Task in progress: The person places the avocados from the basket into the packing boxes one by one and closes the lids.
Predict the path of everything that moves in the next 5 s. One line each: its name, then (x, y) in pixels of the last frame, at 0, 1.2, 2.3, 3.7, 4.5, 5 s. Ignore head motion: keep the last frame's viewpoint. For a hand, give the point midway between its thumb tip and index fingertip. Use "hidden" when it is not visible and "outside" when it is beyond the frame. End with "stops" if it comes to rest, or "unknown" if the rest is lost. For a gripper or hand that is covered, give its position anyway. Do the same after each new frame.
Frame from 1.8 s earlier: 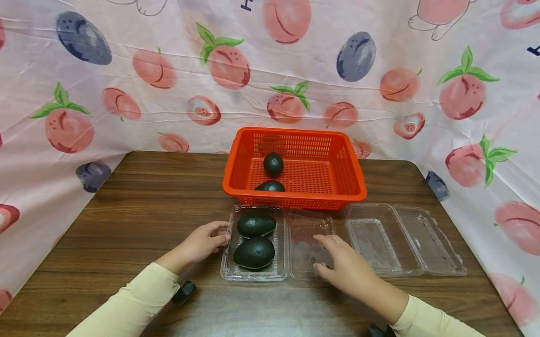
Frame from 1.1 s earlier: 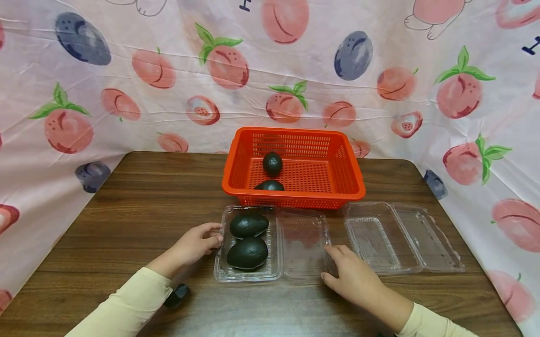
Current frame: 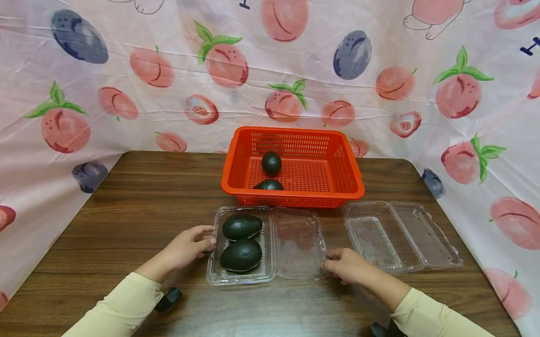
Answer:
left hand: (207, 235) (203, 236) (207, 237) (211, 241) (217, 244) (222, 248)
right hand: (315, 259) (319, 259) (321, 258) (304, 239) (282, 233) (270, 236)

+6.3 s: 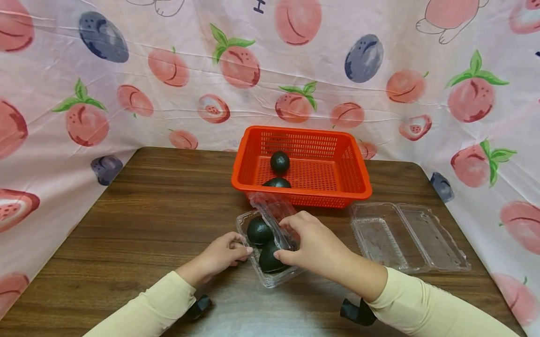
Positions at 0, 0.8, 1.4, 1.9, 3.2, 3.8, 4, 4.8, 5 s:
clear plastic clamshell box with two avocados: (273, 242) (278, 240) (283, 238) (288, 236) (295, 235) stops
left hand: (240, 248) (241, 243) (236, 235) (237, 234) (247, 235) stops
right hand: (269, 241) (276, 252) (280, 256) (286, 259) (296, 263) (312, 263) (315, 263) (311, 269) (311, 267)

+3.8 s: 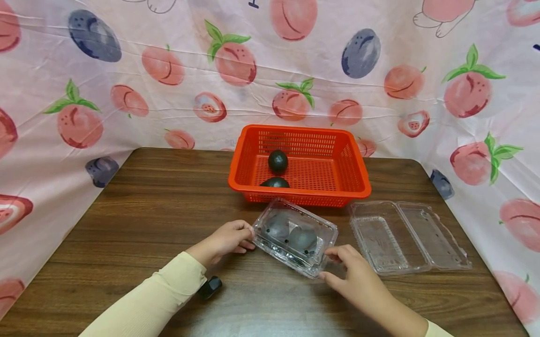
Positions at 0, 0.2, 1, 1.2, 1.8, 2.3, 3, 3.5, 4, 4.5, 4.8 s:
clear plastic clamshell box with two avocados: (294, 237) (295, 236) (294, 236) (294, 236) (290, 234) (287, 232) (281, 229) (278, 227) (276, 226) stops
left hand: (245, 236) (244, 235) (244, 236) (244, 238) (243, 243) (242, 245) (238, 245) (235, 245) (233, 246) stops
right hand: (311, 264) (314, 264) (310, 270) (310, 268) (311, 260) (310, 256) (303, 253) (300, 253) stops

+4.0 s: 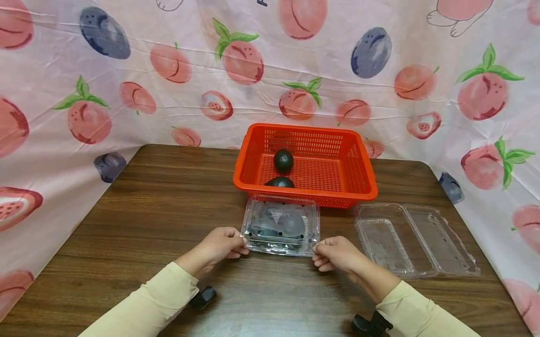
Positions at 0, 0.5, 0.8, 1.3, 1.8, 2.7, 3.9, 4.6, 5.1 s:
clear plastic clamshell box with two avocados: (280, 226) (279, 225) (277, 226) (277, 227) (276, 227) (265, 225) (255, 224) stops
left hand: (236, 245) (235, 244) (234, 244) (233, 243) (232, 240) (221, 239) (207, 237) (200, 228) (201, 217)
right hand: (302, 253) (302, 253) (300, 252) (301, 251) (301, 249) (288, 249) (275, 247) (282, 243) (301, 236)

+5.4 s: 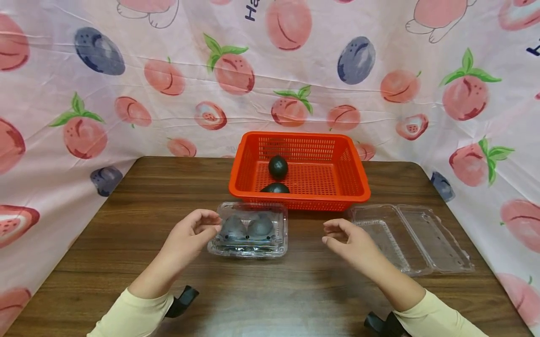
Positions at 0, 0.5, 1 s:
left hand: (212, 222) (248, 227) (288, 234)
right hand: (313, 232) (347, 220) (376, 212)

